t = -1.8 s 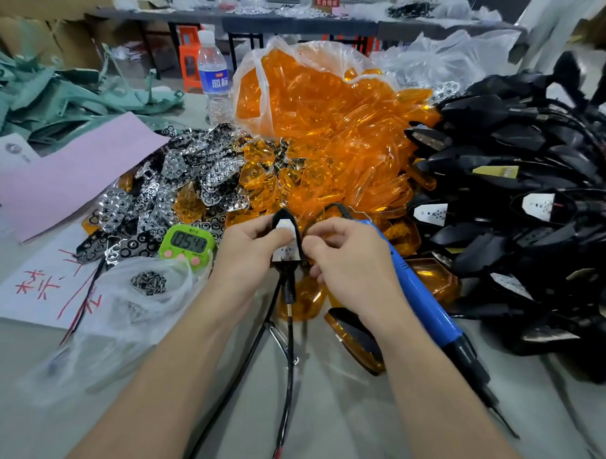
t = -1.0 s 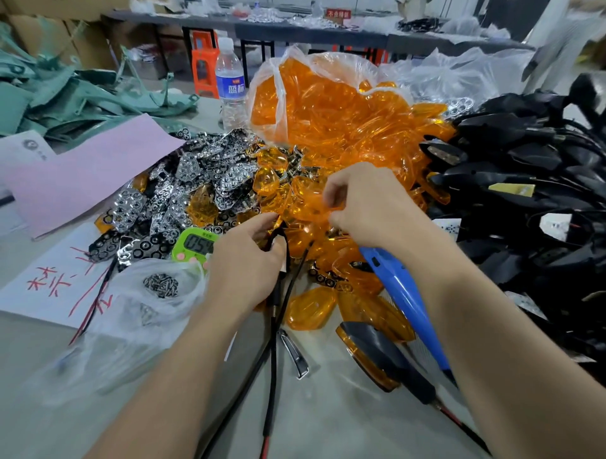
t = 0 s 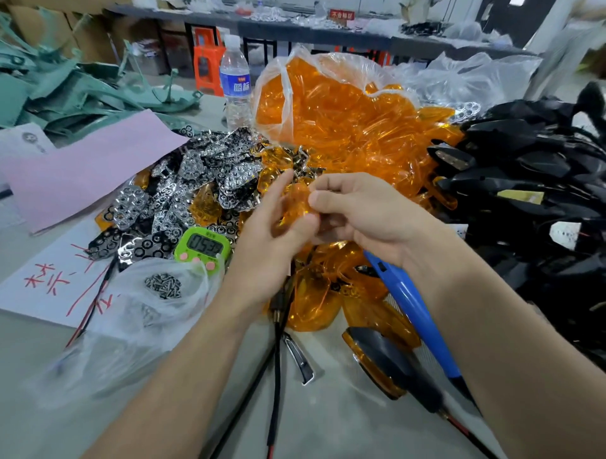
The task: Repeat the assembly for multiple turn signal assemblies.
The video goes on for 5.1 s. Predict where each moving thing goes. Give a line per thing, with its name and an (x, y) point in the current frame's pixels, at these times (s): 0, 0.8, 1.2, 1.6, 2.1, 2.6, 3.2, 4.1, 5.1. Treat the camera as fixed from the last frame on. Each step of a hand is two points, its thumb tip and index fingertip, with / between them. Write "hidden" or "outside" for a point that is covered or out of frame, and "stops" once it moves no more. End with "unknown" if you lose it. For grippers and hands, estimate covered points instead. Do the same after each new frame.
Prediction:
orange translucent lens: (297, 208) (298, 231) (302, 228) (305, 234) (298, 241) (316, 251) (320, 254) (342, 243) (347, 248)
chrome trim strip: hidden hidden hidden hidden (312, 239) (331, 230) (327, 238) (308, 237) (346, 262)
left hand: (316, 218)/(288, 170) (320, 258)/(306, 205) (302, 240)/(299, 200) (306, 244)/(305, 222) (320, 268)/(323, 227) (328, 274)/(337, 239) (333, 277)/(334, 230) (347, 241)/(347, 212) (349, 257)/(348, 229)
right hand: (309, 206)/(302, 205) (349, 253)/(355, 253) (358, 261)/(351, 245) (364, 227)/(360, 229) (325, 244)/(324, 233) (344, 242)/(335, 235) (342, 252)/(339, 242) (330, 260)/(342, 244) (349, 268)/(352, 224)

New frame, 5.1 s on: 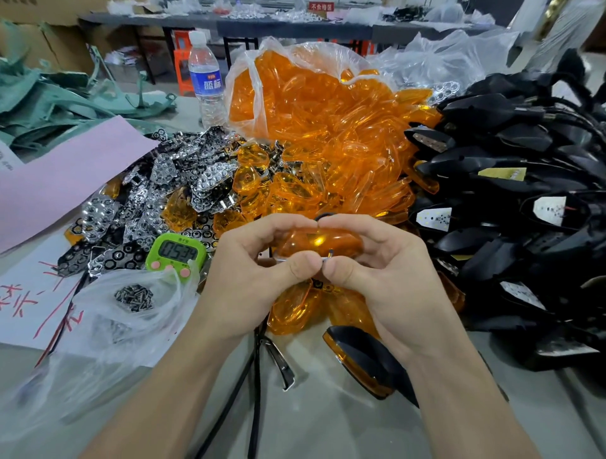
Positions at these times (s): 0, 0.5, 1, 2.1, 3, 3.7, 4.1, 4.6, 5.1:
orange translucent lens: (317, 243) (317, 246) (315, 242) (330, 248) (334, 243) (322, 238) (317, 233) (314, 254) (297, 282)
chrome trim strip: (317, 258) (307, 261) (305, 257) (305, 261) (307, 251) (306, 249) (305, 229) hidden hidden
left hand: (318, 253)/(318, 223) (318, 253)/(315, 224) (318, 260)/(313, 219) (319, 258)/(321, 240) (323, 259)/(318, 214) (321, 261)/(318, 224) (298, 240)/(285, 192) (307, 252)/(307, 238) (189, 209)/(193, 193)
right hand: (321, 265)/(322, 218) (322, 264)/(322, 224) (317, 260)/(322, 218) (322, 259)/(325, 235) (327, 252)/(328, 220) (318, 251)/(336, 196) (329, 244)/(302, 227) (314, 264)/(299, 252) (301, 260)/(292, 260)

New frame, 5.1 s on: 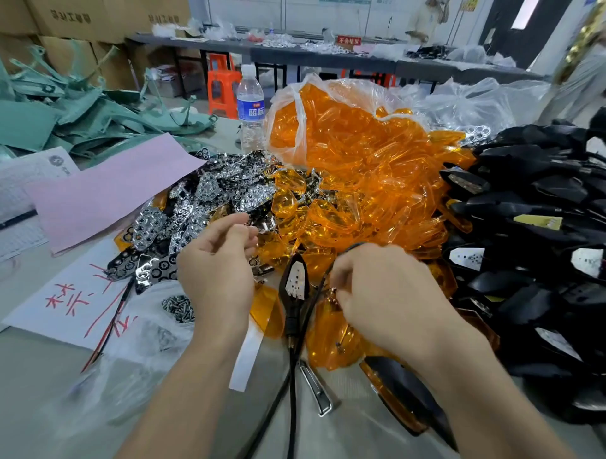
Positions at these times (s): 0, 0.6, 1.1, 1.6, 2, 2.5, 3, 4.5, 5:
black turn signal housing with white LED board and cable: (295, 282) (296, 286) (312, 251) (296, 262) (289, 269) (307, 266) (320, 270) (326, 271) (311, 246)
orange translucent lens: (331, 308) (345, 335) stops
chrome perforated reflector plate: hidden hidden hidden hidden (246, 211) (364, 222) (369, 259) (361, 269) (368, 304)
left hand: (240, 229)/(247, 216) (241, 229)/(249, 214) (304, 232)/(326, 249) (297, 258)/(305, 262) (287, 262)/(294, 271) (311, 261)/(323, 271) (322, 264)/(337, 267) (324, 271)/(348, 260) (318, 256)/(341, 234)
right hand: (342, 288)/(333, 287) (298, 268)/(292, 257) (316, 230)/(310, 225) (301, 208)/(291, 211) (261, 220)/(249, 220) (375, 232)/(385, 218) (375, 258)/(373, 238) (368, 268)/(360, 266) (360, 286)/(356, 282)

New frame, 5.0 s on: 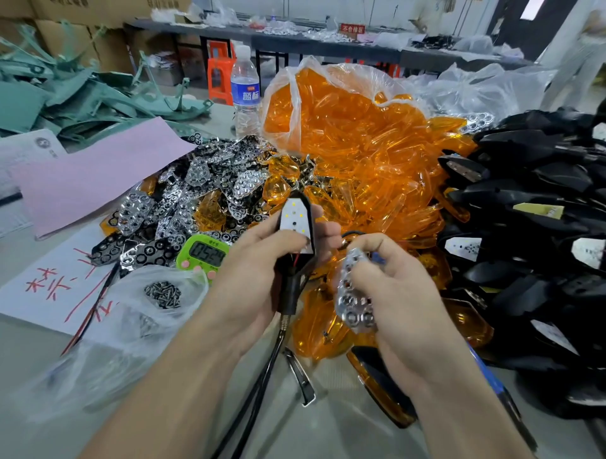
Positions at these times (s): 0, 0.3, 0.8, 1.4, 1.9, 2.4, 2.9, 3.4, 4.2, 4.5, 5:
black turn signal housing with white LED board and cable: (296, 230) (291, 225) (311, 202) (293, 231) (300, 243) (338, 277) (343, 285) (347, 293) stops
chrome perforated reflector plate: (355, 292) (314, 344) (344, 327) (338, 322) (336, 323) (359, 316) (383, 309) hidden hidden hidden hidden
left hand: (304, 240)/(328, 218) (297, 236)/(314, 211) (316, 216)/(326, 203) (296, 245)/(304, 195) (300, 251)/(318, 224) (341, 273)/(364, 244) (347, 294)/(370, 252) (356, 303)/(375, 257) (349, 294)/(377, 270) (350, 303)/(380, 269) (353, 285)/(368, 284)
right hand: (348, 273)/(343, 269) (277, 301)/(282, 301) (315, 262)/(308, 287) (302, 322)/(309, 299) (293, 325)/(314, 317) (339, 255)/(345, 269) (350, 255)/(354, 284) (357, 268)/(366, 293) (354, 257)/(369, 295) (352, 268)/(361, 290) (351, 263)/(362, 290)

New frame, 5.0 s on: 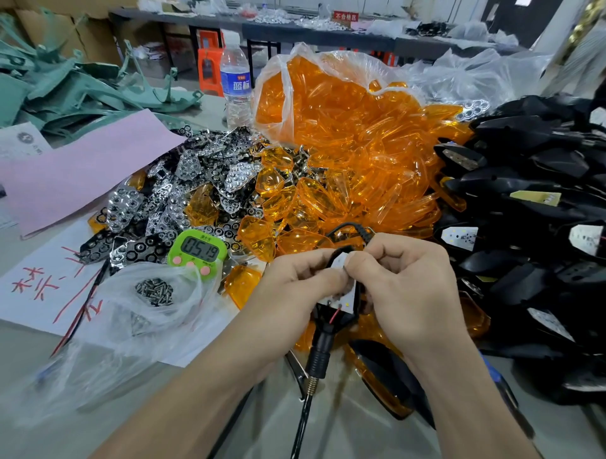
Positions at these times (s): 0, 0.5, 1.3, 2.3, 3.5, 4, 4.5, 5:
black turn signal housing with white LED board and cable: (340, 288) (331, 291) (311, 254) (312, 284) (311, 267) (317, 266) (319, 270) (323, 261)
chrome perforated reflector plate: hidden hidden hidden hidden (366, 342) (364, 337) (363, 338) (373, 329)
left hand: (349, 278)/(364, 277) (338, 287)/(364, 260) (310, 247)/(330, 235) (320, 251)/(341, 253) (298, 245)/(322, 237) (306, 252)/(332, 236) (312, 252)/(332, 240) (320, 255)/(349, 242)
right hand: (346, 255)/(358, 283) (330, 255)/(346, 283) (312, 253)/(308, 268) (313, 263)/(316, 298) (314, 285)/(292, 271) (314, 272)/(300, 267) (314, 268)/(304, 268) (327, 259)/(313, 264)

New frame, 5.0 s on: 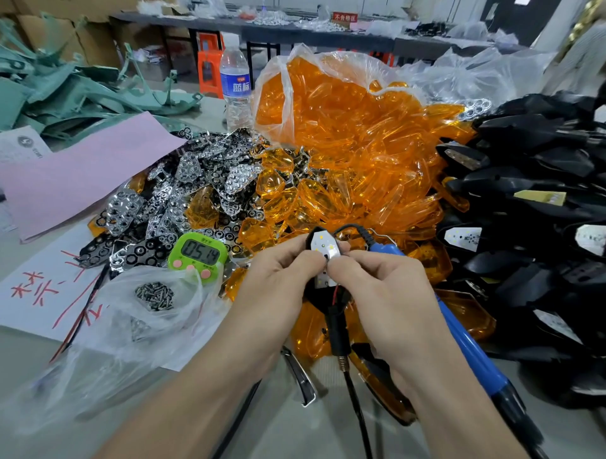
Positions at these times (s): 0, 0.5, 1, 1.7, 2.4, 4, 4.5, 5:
black turn signal housing with white LED board and cable: (325, 263) (349, 289) (347, 287) (351, 288) (354, 289) (348, 288) (341, 282) (338, 285)
chrome perforated reflector plate: (377, 333) (387, 324) (397, 316) (397, 318) hidden (406, 336) (402, 337) (397, 337)
left hand: (322, 257)/(351, 244) (343, 279)/(354, 234) (354, 291)/(371, 299) (366, 298)/(381, 299) (372, 297)/(374, 312) (345, 323)/(390, 279) (352, 314)/(365, 284) (350, 318)/(375, 287)
right hand: (329, 261)/(315, 266) (346, 256)/(344, 253) (357, 260)/(360, 267) (361, 262)/(367, 272) (366, 262)/(374, 278) (356, 255)/(344, 252) (349, 258)/(337, 253) (345, 261)/(342, 257)

